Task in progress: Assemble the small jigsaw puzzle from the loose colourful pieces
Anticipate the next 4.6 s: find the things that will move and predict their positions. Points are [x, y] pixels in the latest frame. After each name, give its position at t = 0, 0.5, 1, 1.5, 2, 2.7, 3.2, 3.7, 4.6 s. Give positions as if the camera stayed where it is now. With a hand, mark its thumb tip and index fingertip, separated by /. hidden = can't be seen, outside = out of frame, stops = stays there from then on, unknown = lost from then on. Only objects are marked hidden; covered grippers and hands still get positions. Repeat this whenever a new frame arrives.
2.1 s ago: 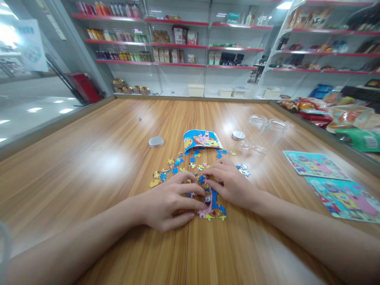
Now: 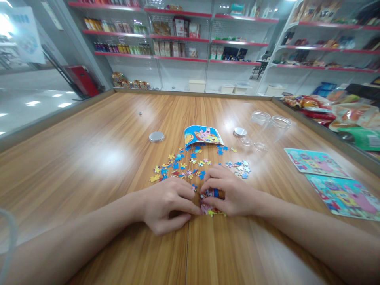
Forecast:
left hand: [189, 217]/[204, 221] [189, 217]/[204, 218] [187, 217]/[207, 217] [185, 219]/[211, 214] [187, 217]/[213, 213] [196, 190]/[203, 181] [197, 195]/[202, 194] [198, 193]/[200, 188] [204, 203]/[199, 197]
right hand: [205, 201]/[204, 197] [216, 168]/[217, 170] [210, 169]/[208, 167] [210, 171]/[212, 171] [211, 170]/[212, 172] [209, 183]/[204, 181] [206, 182]/[204, 177] [202, 182]/[201, 174] [208, 187]/[205, 190]

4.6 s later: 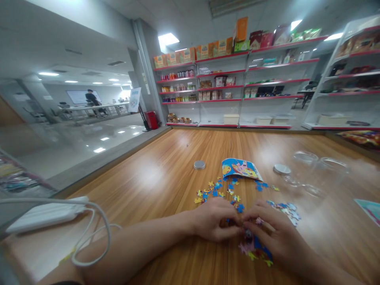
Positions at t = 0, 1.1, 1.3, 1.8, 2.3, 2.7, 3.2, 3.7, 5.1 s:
partly assembled jigsaw section: [255, 247] [255, 247] [255, 247] [255, 247] [255, 247] [255, 247] [251, 238] [250, 238] [249, 232]
pink and green jigsaw piece: hidden [243, 230] [243, 230] [242, 231] hidden hidden hidden hidden [234, 234]
left hand: [242, 237]/[237, 230] [231, 250]/[243, 258] [230, 241]/[247, 248] [229, 243]/[241, 253] [233, 231]/[229, 235] [232, 218]/[236, 212] [231, 213]/[236, 215] [237, 222]/[239, 220] [232, 224]/[221, 226]
right hand: [247, 220]/[244, 223] [248, 222]/[245, 223] [253, 221]/[248, 220] [245, 237]/[244, 230] [248, 234]/[249, 236] [243, 221]/[239, 212] [244, 213]/[243, 216] [246, 218]/[244, 218] [255, 235]/[245, 217]

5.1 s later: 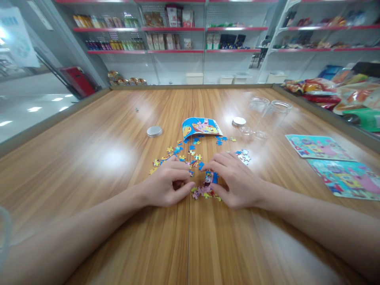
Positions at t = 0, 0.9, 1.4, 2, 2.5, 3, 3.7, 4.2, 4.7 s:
pink and green jigsaw piece: [196, 192] [195, 193] [196, 191] [196, 192] [194, 191] [195, 191] [191, 202] [197, 215] [200, 222]
left hand: [193, 183]/[183, 189] [196, 198]/[196, 193] [195, 198]/[191, 200] [194, 199]/[183, 203] [189, 191]/[190, 189] [195, 199]/[193, 189] [195, 208]/[186, 200] [190, 212]/[191, 213] [192, 219]/[196, 221]
right hand: [216, 185]/[206, 173] [211, 185]/[205, 188] [211, 185]/[206, 188] [212, 187]/[206, 192] [214, 187]/[207, 193] [214, 188]/[207, 193] [217, 193]/[205, 200] stops

